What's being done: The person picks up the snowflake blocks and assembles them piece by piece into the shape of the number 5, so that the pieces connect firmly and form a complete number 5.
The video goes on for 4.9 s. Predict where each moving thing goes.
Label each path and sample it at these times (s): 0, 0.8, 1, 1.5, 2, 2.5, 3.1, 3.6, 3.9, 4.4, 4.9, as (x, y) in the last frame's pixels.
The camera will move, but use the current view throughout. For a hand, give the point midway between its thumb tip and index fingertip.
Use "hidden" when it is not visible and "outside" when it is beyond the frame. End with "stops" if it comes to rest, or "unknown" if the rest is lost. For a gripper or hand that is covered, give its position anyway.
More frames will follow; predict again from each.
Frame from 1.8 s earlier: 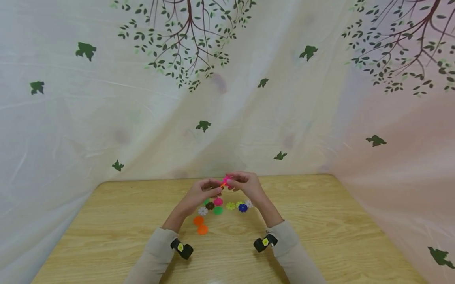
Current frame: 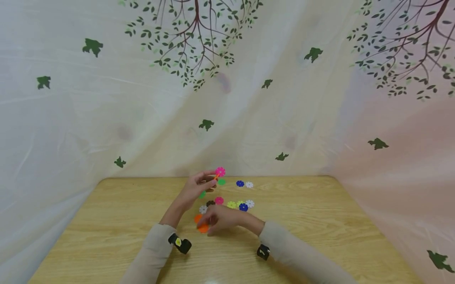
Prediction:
orange snowflake block: (203, 229) (213, 227) (213, 228) (218, 225) (225, 217) (226, 193) (219, 184) (212, 190) (210, 193) stops
right hand: (203, 231) (211, 229) (214, 229) (218, 227) (224, 219) (224, 192) (220, 183) (212, 190) (211, 193) stops

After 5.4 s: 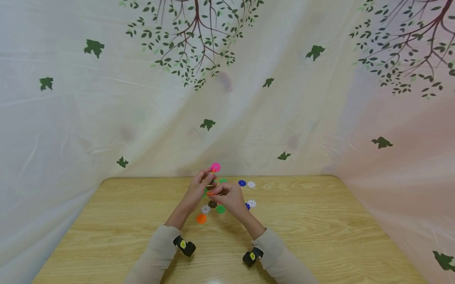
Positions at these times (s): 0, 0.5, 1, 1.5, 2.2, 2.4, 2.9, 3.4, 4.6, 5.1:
right hand: (211, 195) (212, 195) (212, 196) (212, 195) (210, 193) (209, 191) (216, 182) (219, 189) (221, 211) (221, 206)

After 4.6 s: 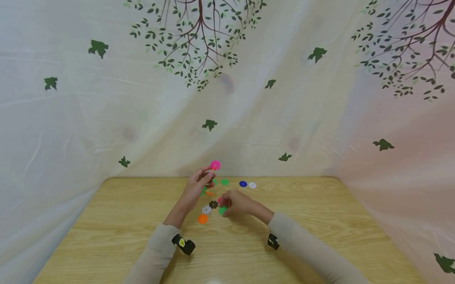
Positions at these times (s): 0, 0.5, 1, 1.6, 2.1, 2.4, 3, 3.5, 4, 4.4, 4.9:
green snowflake block: (223, 211) (223, 208) (223, 196) (220, 194) (219, 196) (220, 197) (219, 197) (217, 196) stops
right hand: (222, 212) (222, 206) (222, 195) (222, 192) (220, 193) (219, 193) (218, 193) (217, 192) (223, 190) (235, 197) (245, 207)

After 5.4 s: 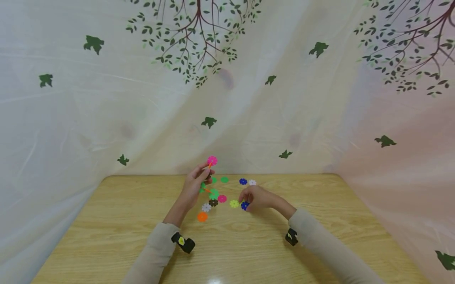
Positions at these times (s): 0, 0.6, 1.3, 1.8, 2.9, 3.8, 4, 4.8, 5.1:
orange snowflake block: (208, 191) (208, 191) (207, 189) (207, 189) (211, 184) stops
green snowflake block: (214, 194) (214, 194) (213, 192) (213, 191) (219, 186) stops
blue snowflake block: (245, 206) (242, 204) (224, 192) (221, 192) (226, 185) stops
right hand: (244, 207) (243, 205) (226, 193) (223, 193) (227, 186) stops

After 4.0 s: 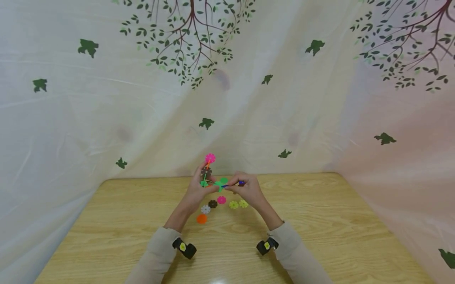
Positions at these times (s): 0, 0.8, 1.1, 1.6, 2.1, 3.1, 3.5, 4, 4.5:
white snowflake block: hidden hidden (252, 203) (252, 203) (252, 203) (253, 201) (252, 202) (242, 189) (233, 183)
right hand: (226, 187) (225, 187) (228, 187) (245, 193) (253, 201) (253, 204) (252, 201) (241, 187) (234, 180)

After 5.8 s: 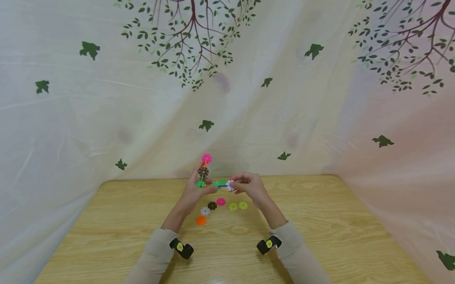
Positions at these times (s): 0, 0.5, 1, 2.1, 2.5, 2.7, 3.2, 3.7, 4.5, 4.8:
multicolored snowflake block assembly: (205, 174) (204, 174) (204, 174) (207, 172) (213, 169) (214, 169) (215, 170) (217, 172) stops
orange snowflake block: (208, 185) (206, 185) (207, 185) (207, 177) (210, 172) (211, 171) (212, 171) (213, 173) stops
white snowflake block: (231, 185) (230, 187) (229, 187) (222, 192) (221, 190) (220, 190) (219, 192) (219, 194) (219, 198) (218, 198)
right hand: (231, 182) (230, 183) (230, 183) (223, 190) (222, 189) (222, 188) (222, 191) (230, 191) (244, 205) (243, 206)

